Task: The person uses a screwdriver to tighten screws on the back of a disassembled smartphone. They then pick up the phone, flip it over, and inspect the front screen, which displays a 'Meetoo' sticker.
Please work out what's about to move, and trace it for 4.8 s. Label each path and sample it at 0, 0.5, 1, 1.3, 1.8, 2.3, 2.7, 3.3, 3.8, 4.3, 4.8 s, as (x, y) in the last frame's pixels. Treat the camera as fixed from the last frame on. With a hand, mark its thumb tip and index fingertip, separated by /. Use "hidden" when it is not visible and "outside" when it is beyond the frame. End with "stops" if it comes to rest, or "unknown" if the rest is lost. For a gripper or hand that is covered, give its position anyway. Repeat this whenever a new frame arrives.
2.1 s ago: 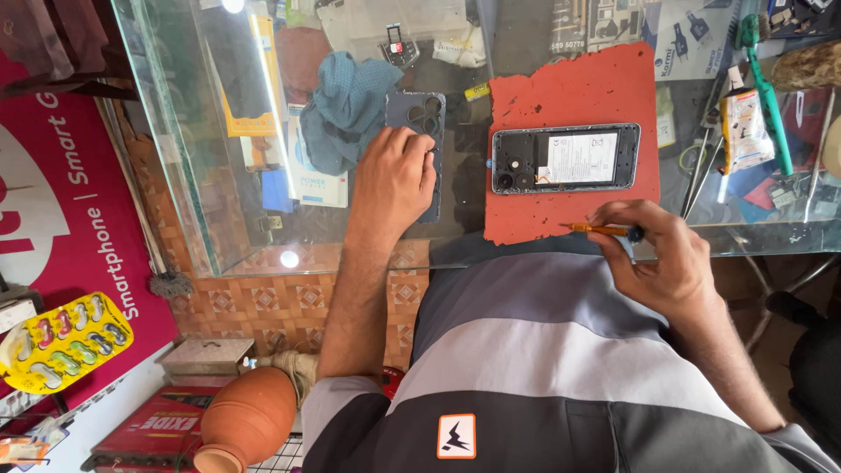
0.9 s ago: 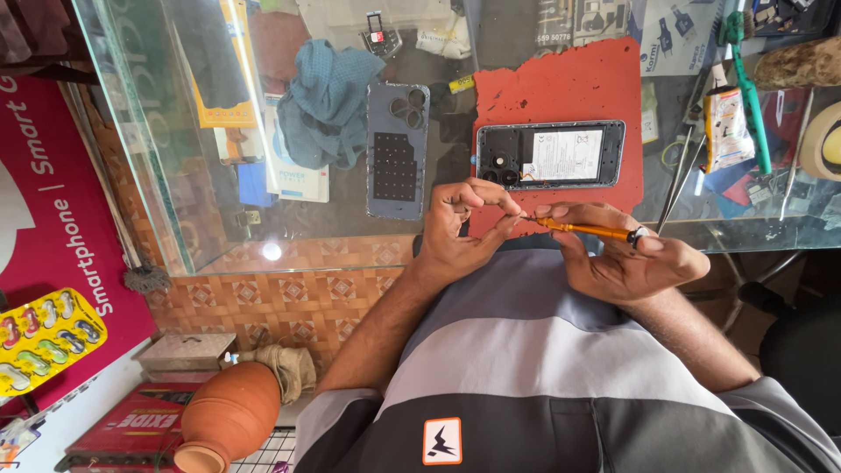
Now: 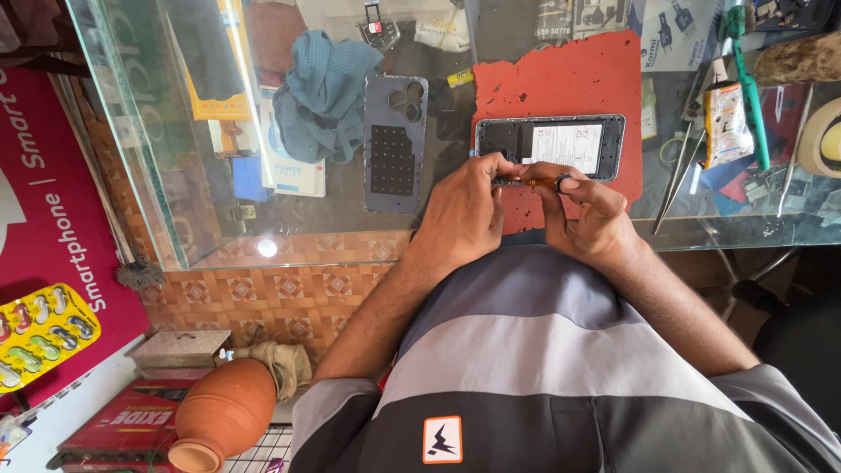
orange precision screwdriver: (541, 183) (540, 184) (535, 172) (527, 177) (533, 185) (531, 184) (533, 183) (567, 163) (568, 197) (549, 199) (542, 154)
left hand: (496, 191)/(500, 158) (499, 191)/(501, 161) (380, 172)/(380, 156) (384, 186)/(383, 176) (404, 198)/(401, 194) (476, 190)/(470, 183) (490, 178)/(476, 157) (495, 186)/(468, 166) (511, 197)/(476, 173) (509, 183)/(478, 164) (494, 174)/(496, 135)
right hand: (539, 185)/(567, 183) (538, 189)/(560, 186) (516, 197)/(556, 180) (530, 193)/(553, 180) (503, 190)/(548, 191) (514, 183)/(542, 188) (516, 183)/(547, 183) (541, 166)/(602, 153) (547, 197)/(609, 204) (538, 196)/(575, 203) (541, 157)/(569, 151)

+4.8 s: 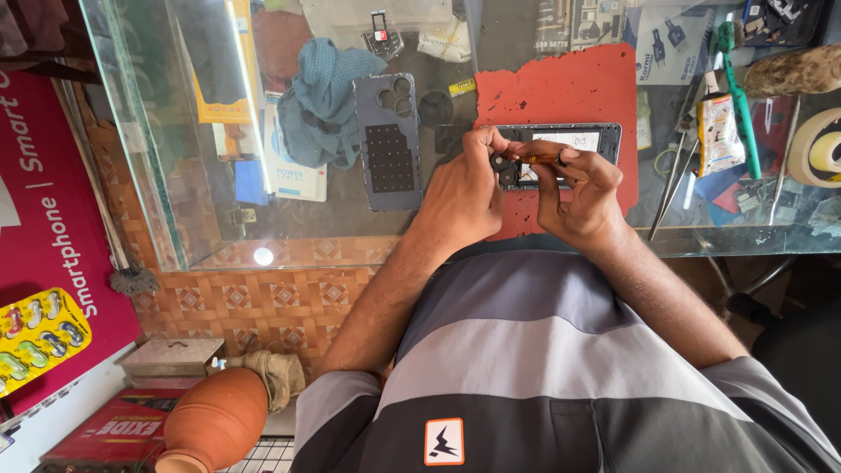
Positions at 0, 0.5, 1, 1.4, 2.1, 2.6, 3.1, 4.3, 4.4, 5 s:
orange precision screwdriver: (539, 158) (536, 155) (526, 158) (525, 162) (532, 159) (558, 190) (538, 191) (535, 112) (525, 104) (524, 117)
left hand: (491, 178)/(494, 140) (495, 176)/(491, 137) (409, 170)/(407, 161) (415, 176)/(406, 176) (480, 175)/(452, 151) (507, 187)/(485, 175) (503, 176)/(476, 172) (412, 133)/(401, 108) (392, 134)/(380, 108) (366, 138)/(366, 125)
right hand: (538, 161)/(565, 154) (518, 163)/(552, 154) (511, 156)/(543, 149) (508, 183)/(545, 161) (513, 162)/(540, 159) (531, 191)/(602, 194) (526, 196)/(559, 196) (502, 114)/(546, 89) (511, 127)/(545, 102) (518, 122)/(539, 102)

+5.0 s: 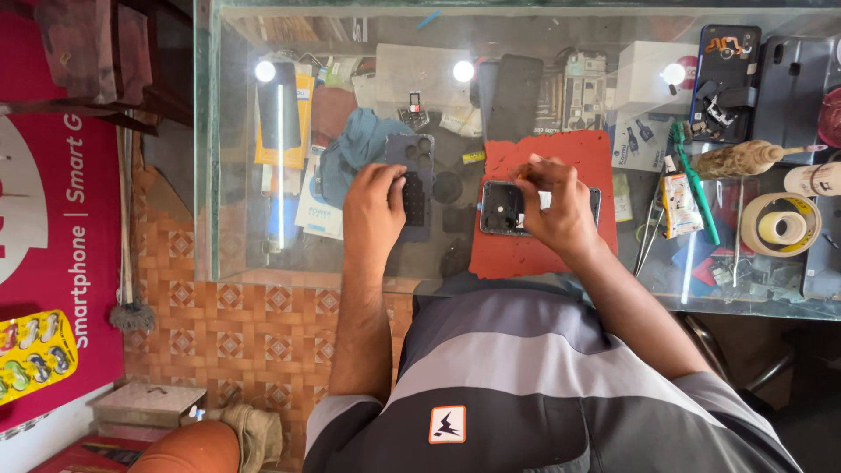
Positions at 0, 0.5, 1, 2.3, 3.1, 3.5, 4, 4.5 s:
orange precision screwdriver: (526, 171) (529, 173) (528, 175) (643, 277) (609, 230) (607, 228) (602, 228) (611, 228)
left hand: (400, 177)/(402, 168) (406, 182)/(401, 180) (411, 190)/(400, 193) (578, 261)/(570, 240) (580, 242)/(591, 215) (563, 233)/(591, 211) (575, 243)/(589, 203) (585, 238)/(592, 185)
right hand: (520, 176)/(538, 158) (517, 183)/(543, 159) (527, 179)/(546, 170) (620, 272)/(679, 290) (606, 237)/(637, 232) (605, 236)/(637, 230) (588, 240)/(625, 229) (587, 244)/(632, 228)

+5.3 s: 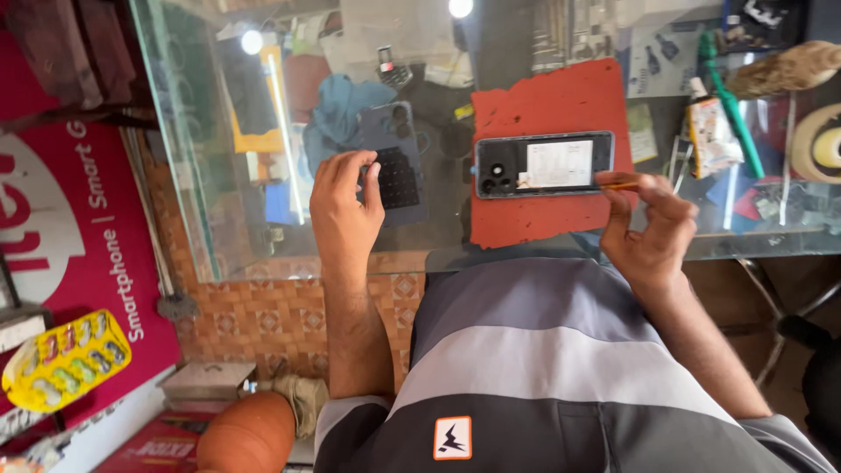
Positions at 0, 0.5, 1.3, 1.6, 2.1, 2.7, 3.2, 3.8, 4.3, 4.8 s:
orange precision screwdriver: (623, 185) (624, 184) (661, 227) (640, 226) (632, 216) (647, 151) stops
left hand: (374, 164)/(372, 156) (421, 175)/(416, 170) (561, 208)/(536, 181) (567, 216)/(541, 184) (584, 202)/(560, 175) (585, 172)/(605, 128) (597, 192)/(588, 130) (375, 154)/(373, 146) (411, 182)/(407, 176) (422, 188)/(419, 185)
right hand: (607, 188)/(644, 189) (605, 186)/(647, 188) (631, 224)/(720, 240) (612, 223)/(685, 241) (613, 213)/(662, 219) (640, 161)/(679, 150) (628, 163)/(673, 145) (606, 156)/(682, 148) (627, 149)/(673, 147) (624, 152)/(672, 148)

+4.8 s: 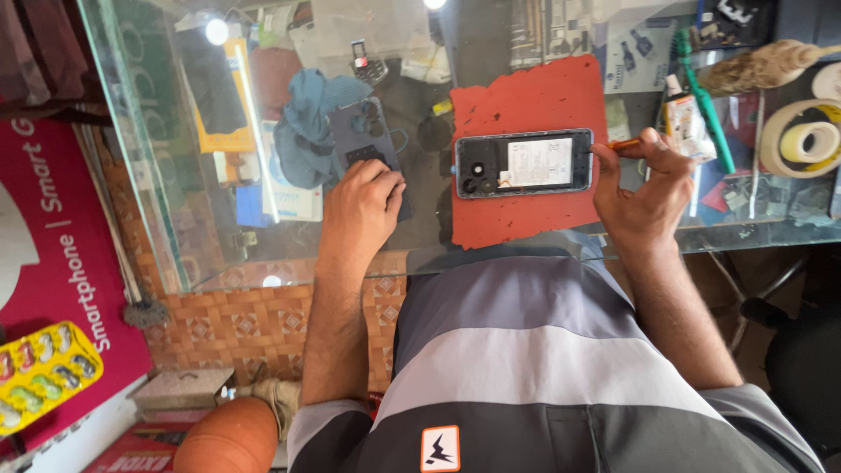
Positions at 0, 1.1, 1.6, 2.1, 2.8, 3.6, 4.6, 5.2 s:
orange precision screwdriver: (623, 143) (627, 212) (606, 201) (616, 182) (617, 178) (614, 174) (644, 179) (631, 171)
left hand: (400, 186)/(398, 184) (559, 201)/(534, 170) (570, 194)/(550, 165) (560, 196)/(581, 157) (577, 193)/(582, 123) (576, 191)/(579, 119) (486, 172)/(484, 153) (375, 175)/(369, 174)
right hand: (601, 146)/(648, 142) (597, 210)/(674, 219) (600, 204)/(645, 209) (611, 190)/(648, 182) (590, 188)/(651, 178) (602, 187)/(643, 179) (618, 183)/(682, 187) (607, 184)/(669, 177)

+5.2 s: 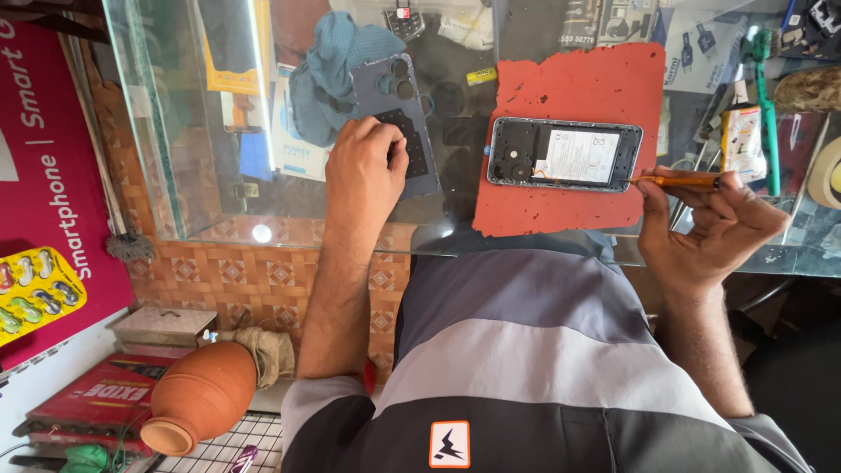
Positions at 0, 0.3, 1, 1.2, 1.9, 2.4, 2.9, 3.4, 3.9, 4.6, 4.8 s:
orange precision screwdriver: (679, 180) (651, 190) (584, 220) (581, 221) (531, 119) (517, 128) (512, 125) (511, 123) (506, 132) (538, 112) (575, 113)
opened smartphone with exposed battery: (564, 155) (564, 155) (564, 155) (564, 155) (564, 155) (564, 155) (564, 155) (564, 155) (565, 156) (582, 143) (583, 145)
left hand: (400, 144)/(394, 143) (410, 141)/(401, 138) (513, 210)/(480, 186) (514, 210)/(480, 188) (481, 144)/(480, 105) (488, 158)/(473, 114) (510, 197)/(481, 113) (512, 194)/(480, 113) (510, 191)/(479, 112) (513, 180)/(487, 146) (514, 191)/(495, 190)
right hand: (648, 190)/(722, 193) (624, 197)/(700, 199) (561, 229)/(644, 216) (556, 223)/(635, 228) (536, 127)/(555, 107) (517, 131)/(537, 116) (500, 128)/(526, 104) (499, 125)/(527, 104) (503, 146)/(521, 125) (520, 123)/(554, 99) (551, 126)/(605, 96)

